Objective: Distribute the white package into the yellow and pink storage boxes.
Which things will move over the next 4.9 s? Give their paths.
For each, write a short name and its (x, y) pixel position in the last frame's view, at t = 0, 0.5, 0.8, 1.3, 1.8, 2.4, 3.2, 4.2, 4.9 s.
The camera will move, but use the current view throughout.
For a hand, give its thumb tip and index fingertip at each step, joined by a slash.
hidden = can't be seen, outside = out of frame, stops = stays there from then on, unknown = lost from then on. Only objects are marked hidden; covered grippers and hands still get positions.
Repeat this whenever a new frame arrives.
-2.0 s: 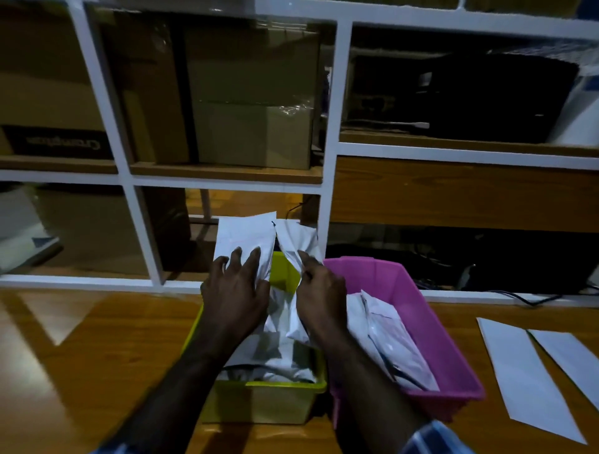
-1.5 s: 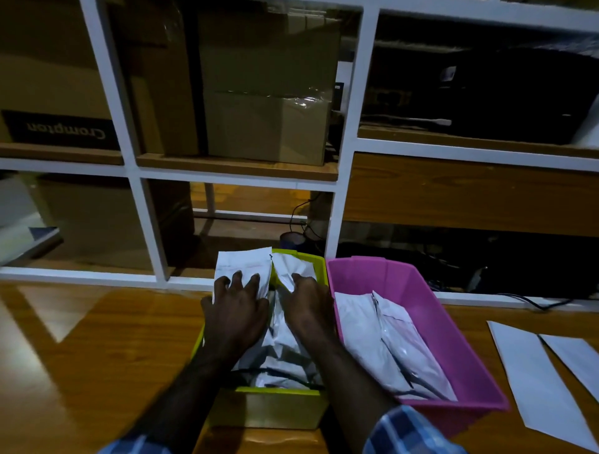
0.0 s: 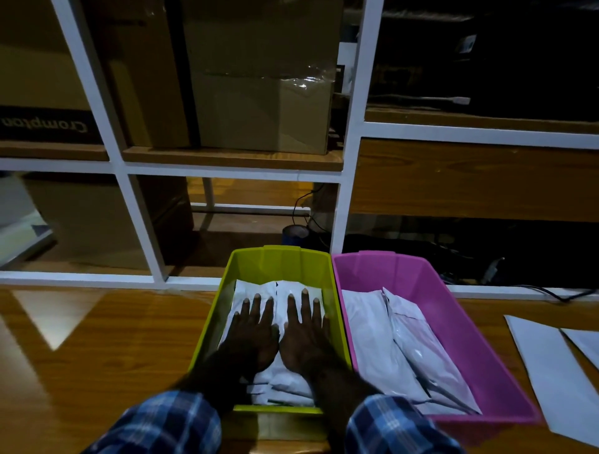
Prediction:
white flat package: (249, 328) (252, 331) (251, 332) (252, 331) (222, 329) stops
white flat package: (557, 379) (557, 379) (557, 379) (557, 379) (557, 379) (557, 379) (557, 379) (547, 381) (552, 343)
white glossy package: (586, 344) (586, 344) (586, 344) (586, 344) (586, 344) (586, 344) (586, 344) outside outside
left hand: (278, 313)/(262, 307) (278, 322)/(272, 327) (279, 324)/(275, 326) (276, 329)/(268, 344) (273, 294)/(262, 290) (388, 279)/(371, 253) outside/(586, 327) (593, 373)/(559, 342) outside/(578, 320)
right hand: (283, 323)/(292, 294) (278, 325)/(287, 327) (283, 323)/(285, 343) (279, 336)/(292, 313) (293, 307)/(298, 293) (416, 268)/(407, 250) outside outside/(598, 350) outside

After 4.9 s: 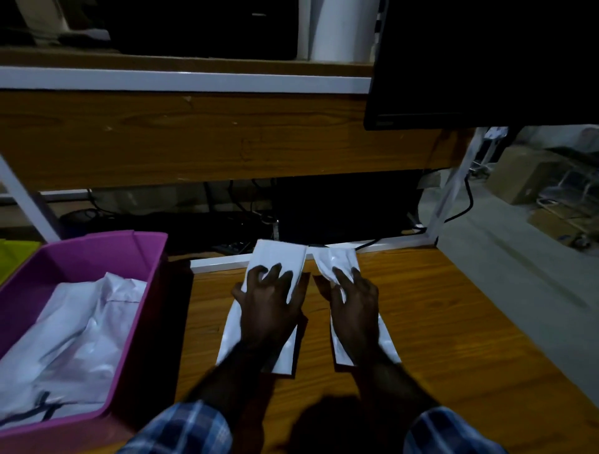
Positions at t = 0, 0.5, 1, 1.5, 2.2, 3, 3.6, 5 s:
white flat package: (266, 305) (137, 266) outside (9, 333) (24, 346) (61, 349) (77, 347) (81, 346)
white glossy package: (354, 305) (252, 256) (116, 281) (120, 308) (116, 318) (125, 332) (128, 334) (148, 333)
left hand: (301, 285)/(291, 278) (172, 242)/(168, 222) (22, 276)/(25, 258) (36, 290)/(40, 290) (48, 303)/(55, 296) (63, 308)/(75, 285) (77, 318)/(88, 313) (86, 318)/(96, 314)
right hand: (336, 288)/(336, 268) (236, 234)/(236, 208) (96, 254)/(98, 228) (89, 278)/(100, 257) (70, 281)/(106, 277) (100, 303)/(109, 274) (86, 322)/(120, 286) (105, 337)/(126, 318)

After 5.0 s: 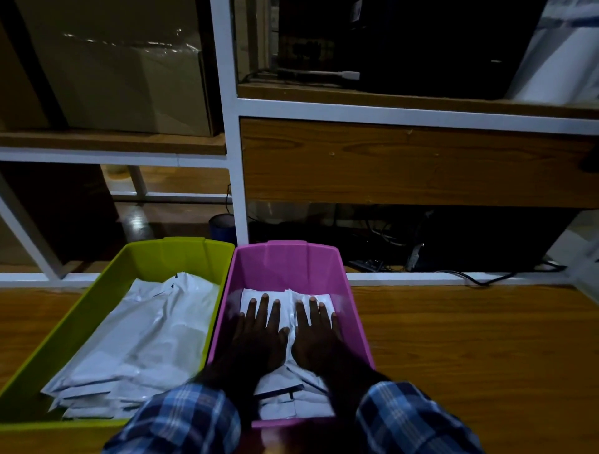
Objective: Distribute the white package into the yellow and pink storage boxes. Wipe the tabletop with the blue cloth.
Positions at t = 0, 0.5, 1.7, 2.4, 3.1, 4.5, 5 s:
white flat package: (264, 343) (268, 343) (257, 369) (257, 369) hidden hidden hidden
white glossy package: (312, 339) (317, 335) (324, 383) (324, 383) hidden hidden hidden
left hand: (285, 320)/(277, 315) (276, 343)/(262, 328) (338, 439)/(308, 359) outside unknown
right hand: (297, 339)/(299, 322) (302, 326)/(307, 295) (391, 422)/(383, 360) outside unknown

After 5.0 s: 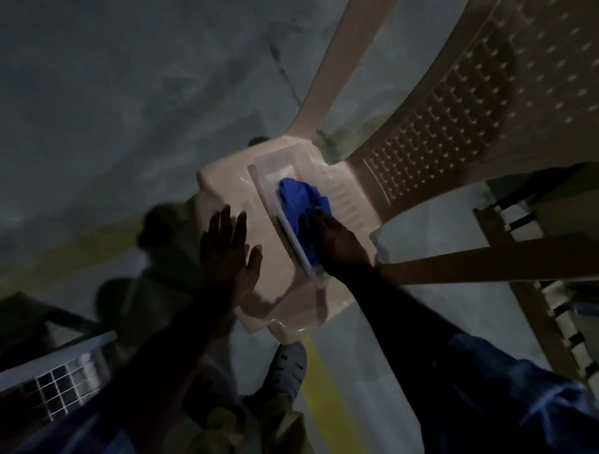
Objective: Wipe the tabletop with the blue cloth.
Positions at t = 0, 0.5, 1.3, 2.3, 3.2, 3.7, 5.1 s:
blue cloth: (304, 217) (303, 210) outside hidden hidden hidden hidden
right hand: (318, 239)/(315, 216) (304, 236)/(299, 215) unknown

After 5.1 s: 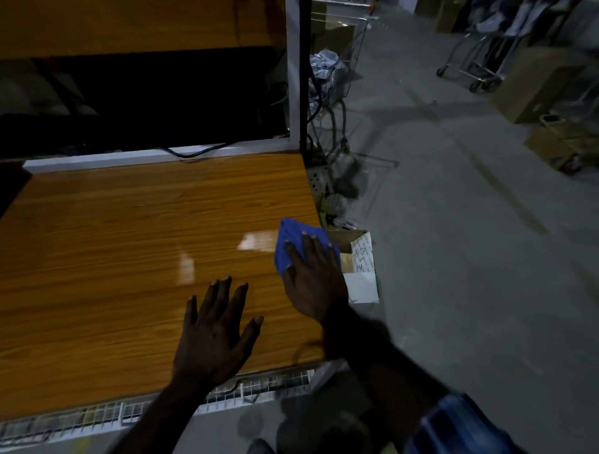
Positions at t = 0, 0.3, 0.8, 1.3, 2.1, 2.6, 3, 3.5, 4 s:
blue cloth: (304, 251) (305, 289) (298, 277) (292, 254) (287, 180) (284, 155) (274, 164) (265, 225) (267, 248)
left hand: (257, 318)/(242, 281) (260, 317)/(243, 281) (271, 297)/(245, 274) (265, 292)/(245, 267) (261, 278)/(244, 252) (262, 277)/(244, 252) (260, 277)/(237, 252) (206, 282)/(197, 273) (198, 290)/(194, 268)
right hand: (289, 268)/(293, 251) (287, 315)/(288, 286) (293, 302)/(281, 282) (287, 281)/(278, 257) (278, 192)/(279, 184) (276, 168)/(277, 161) (272, 176)/(267, 175) (273, 243)/(257, 227) (261, 271)/(252, 250)

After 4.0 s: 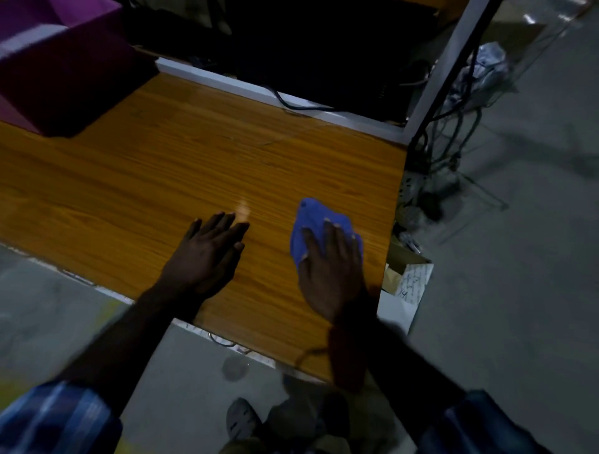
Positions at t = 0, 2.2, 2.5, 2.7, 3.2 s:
blue cloth: (323, 236) hidden (317, 176) (268, 227) (237, 246)

